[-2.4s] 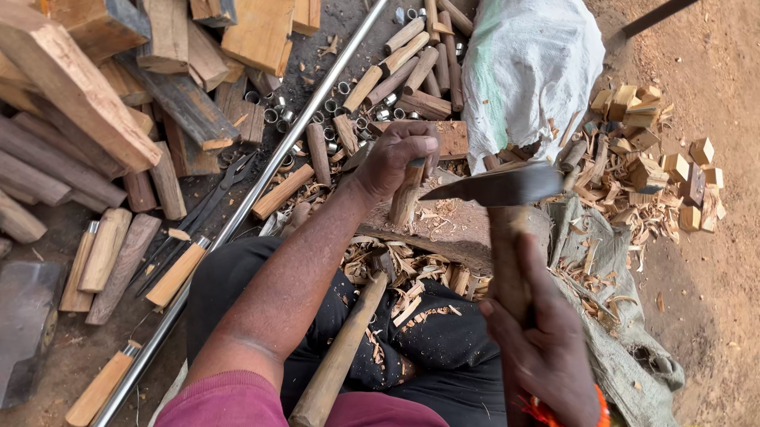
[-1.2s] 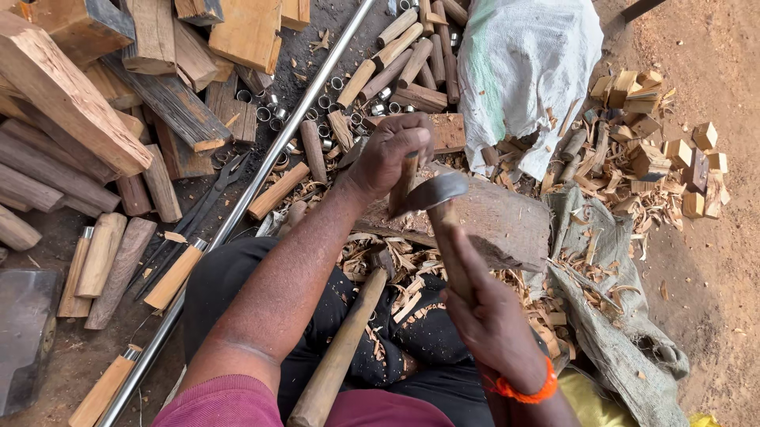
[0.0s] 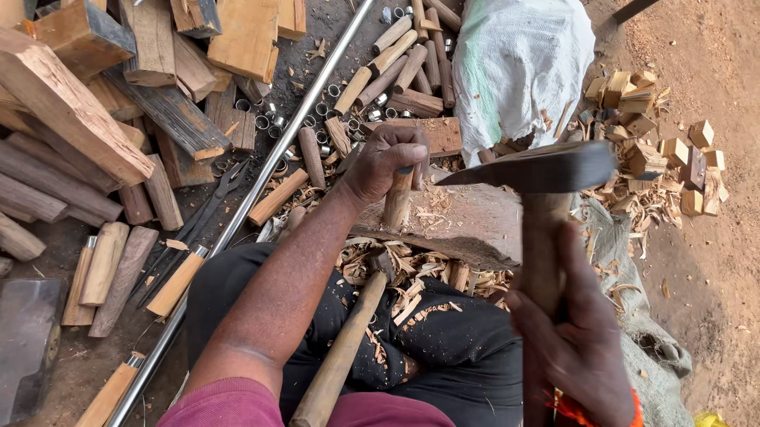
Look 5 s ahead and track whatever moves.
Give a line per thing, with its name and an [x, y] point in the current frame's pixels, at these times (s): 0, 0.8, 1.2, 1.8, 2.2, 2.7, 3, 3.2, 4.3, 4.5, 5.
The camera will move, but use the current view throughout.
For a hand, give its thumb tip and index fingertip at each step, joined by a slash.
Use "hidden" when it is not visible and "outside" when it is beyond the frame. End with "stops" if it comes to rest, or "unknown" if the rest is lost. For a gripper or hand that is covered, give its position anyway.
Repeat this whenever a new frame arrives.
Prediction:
adze with wooden handle: [544, 243] [461, 246] [445, 250] [459, 257] [483, 258] [474, 257] [469, 239] [504, 241] [438, 239] [490, 230] [495, 224]
short wooden handle blank: [398, 199] [397, 197] [396, 193] [395, 187] [440, 129] [402, 171] [404, 175] [400, 181] [397, 180] [396, 182] [389, 179]
left hand: [420, 151]/[415, 172] [421, 144]/[416, 166] [416, 145]/[411, 165] [402, 114]/[407, 146] [413, 113]/[402, 107] [423, 163]/[437, 133] [419, 148]/[424, 153] [410, 137]/[417, 161] [412, 143]/[417, 159] [411, 138]/[416, 154] [406, 134]/[409, 153]
right hand: [519, 305]/[569, 230] [453, 304]/[479, 233] [439, 307]/[458, 235] [446, 306]/[467, 241] [467, 304]/[496, 251] [457, 300]/[488, 240] [458, 298]/[482, 232] [479, 296]/[524, 225] [432, 292]/[448, 220] [470, 289]/[503, 219] [469, 280]/[504, 207]

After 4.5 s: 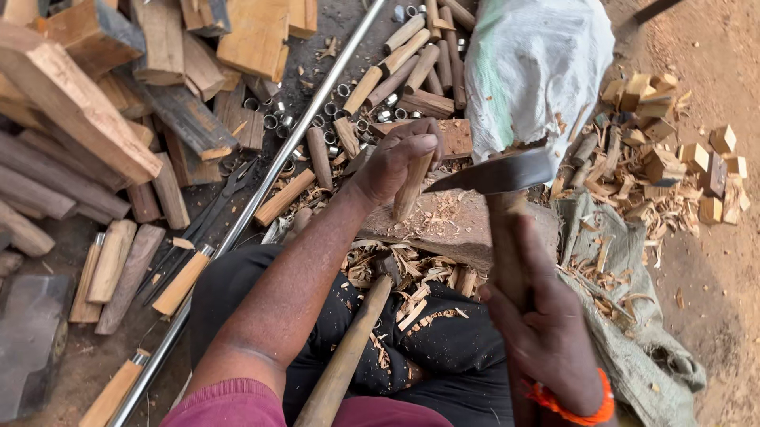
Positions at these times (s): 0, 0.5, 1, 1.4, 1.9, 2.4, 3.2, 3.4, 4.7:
adze with wooden handle: [508, 237] [513, 232] [527, 235] [461, 248] [454, 249] [452, 252] [528, 249] [463, 252] [456, 247]
short wooden handle blank: [411, 186] [404, 184] [403, 190] [402, 190] [402, 193] [402, 195] [406, 195] [404, 196] [397, 192]
left hand: [427, 142]/[432, 158] [422, 139]/[424, 157] [421, 144]/[426, 166] [419, 143]/[425, 167] [421, 143]/[422, 168] [419, 145]/[423, 167] [422, 149]/[421, 168] [423, 144]/[427, 164] [414, 146]/[414, 167]
right hand: [486, 297]/[522, 226] [485, 289]/[523, 214] [498, 298]/[541, 222] [454, 299]/[477, 228] [450, 301]/[467, 232] [451, 301]/[465, 232] [491, 308]/[542, 231] [456, 305]/[477, 233] [454, 302]/[472, 231]

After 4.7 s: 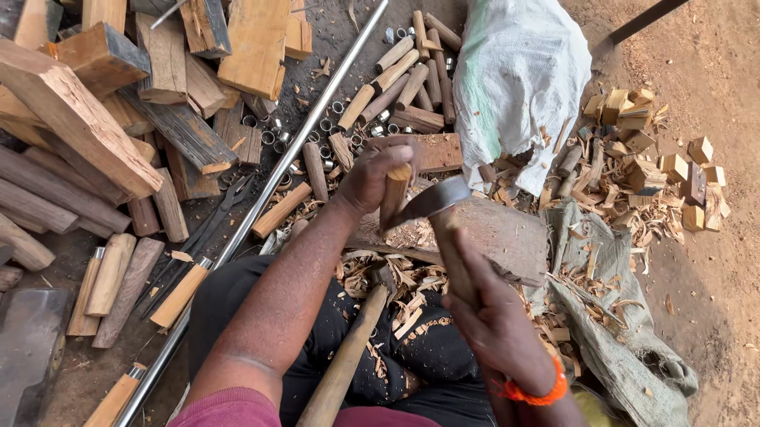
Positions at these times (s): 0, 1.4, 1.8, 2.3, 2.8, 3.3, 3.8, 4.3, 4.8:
adze with wooden handle: [451, 249] [453, 267] [463, 271] [460, 263] [509, 260] [490, 242] [497, 264] [502, 274] [504, 293]
short wooden handle blank: [393, 198] [405, 191] [441, 128] [401, 187] [397, 196] [390, 198] [412, 182] [419, 275] [423, 302]
left hand: [409, 154]/[410, 174] [414, 142]/[424, 166] [400, 127]/[396, 123] [428, 154]/[424, 148] [408, 157]/[407, 180] [407, 156]/[404, 176] [422, 131]/[408, 147] [410, 288]/[398, 255] [421, 283]/[412, 266]
right hand: [450, 304]/[466, 234] [440, 309]/[455, 253] [447, 311]/[467, 251] [450, 309]/[469, 248] [485, 310]/[522, 236] [469, 297]/[498, 221] [482, 300]/[510, 245] [484, 308]/[517, 251] [488, 310]/[528, 260]

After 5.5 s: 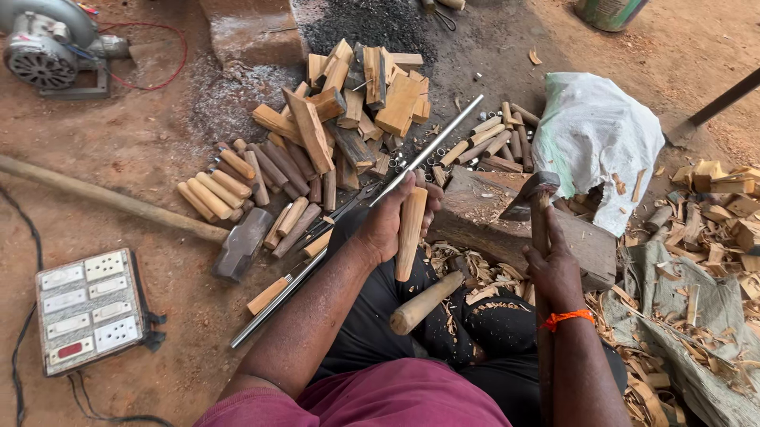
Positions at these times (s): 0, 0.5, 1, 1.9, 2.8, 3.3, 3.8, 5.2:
adze with wooden handle: [541, 237] [551, 228] [537, 201] [544, 193] [515, 221] [520, 220] [522, 217] [560, 266]
short wooden handle blank: [410, 234] [408, 233] [305, 205] [268, 186] [280, 201] [279, 203] [278, 205] [392, 158]
wooden handle with metal ferrule: [277, 227] [277, 227] [277, 227] hidden hidden hidden hidden [415, 166]
left hand: [409, 178]/[432, 192] [428, 249]/[415, 223] [313, 215]/[305, 208] [276, 196]/[260, 183] [283, 220]/[266, 209] unknown
right hand: [524, 249]/[552, 208] [534, 243]/[561, 198] [530, 225]/[554, 189] [552, 226]/[564, 239] [496, 245]/[526, 207] [501, 241]/[532, 199] [505, 242]/[539, 204] [405, 245]/[409, 209]

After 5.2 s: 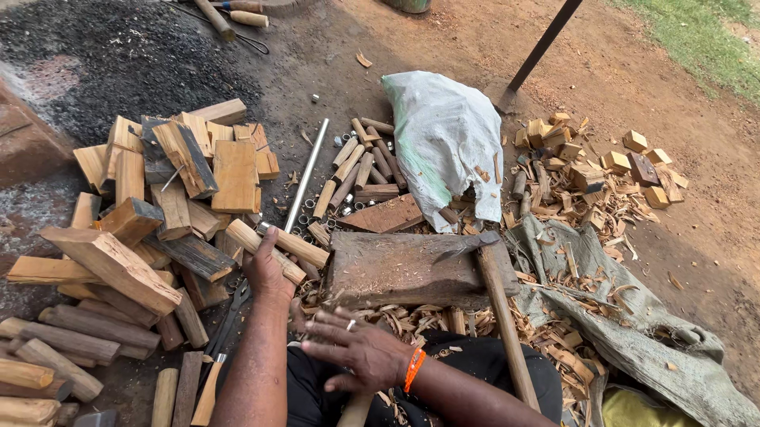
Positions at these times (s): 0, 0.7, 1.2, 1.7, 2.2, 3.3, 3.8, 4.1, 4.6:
short wooden handle blank: [264, 251] [315, 271] [399, 266] [350, 217] [411, 258] [410, 258] [410, 249] [408, 256] [386, 257]
wooden handle with metal ferrule: [297, 246] [348, 277] [442, 342] [448, 352] [436, 270] [428, 268] [430, 258] [522, 260] hidden
left hand: [274, 228]/[269, 230] [340, 261]/[339, 250] [411, 275]/[401, 269] [364, 232]/[356, 217] [412, 282]/[414, 257] [415, 286]/[410, 257] [420, 283]/[411, 257] [414, 280]/[412, 256] [379, 283]/[378, 251]
right hand: [330, 363]/[315, 316] [448, 406]/[475, 342] [441, 336]/[434, 315] [443, 339]/[437, 323] [434, 267]/[433, 248] [423, 267]/[424, 246] [421, 272]/[432, 236] [509, 267]/[522, 247] [479, 315]/[494, 270]

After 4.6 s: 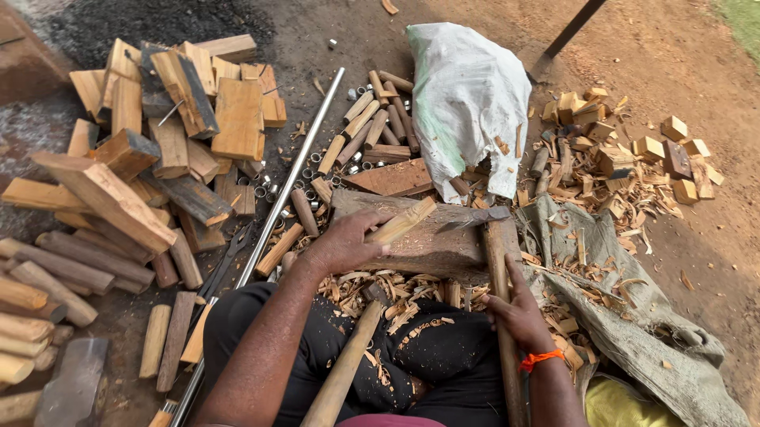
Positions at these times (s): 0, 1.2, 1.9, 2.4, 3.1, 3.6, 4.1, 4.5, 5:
adze with wooden handle: [499, 279] [430, 230] [393, 245] [542, 213] [633, 211] [589, 209] [463, 231] [635, 214] [652, 236]
short wooden handle blank: [398, 224] [339, 213] [342, 214] [413, 200] [420, 205] [420, 207] [417, 209] [424, 207] [424, 207]
left hand: [388, 249]/[391, 218] [333, 178]/[327, 174] [341, 176]/[331, 172] [415, 151]/[405, 149] [431, 165]/[420, 158] [429, 167]/[419, 162] [422, 158]/[414, 158] [432, 161]/[423, 158] [429, 161]/[421, 158]
right hand: [483, 296]/[506, 254] [422, 295]/[439, 222] [392, 293]/[393, 230] [515, 294]/[563, 225] [560, 279]/[599, 230] [531, 286]/[566, 235] [469, 289]/[483, 241] [532, 275]/[571, 220] [554, 270]/[605, 223]

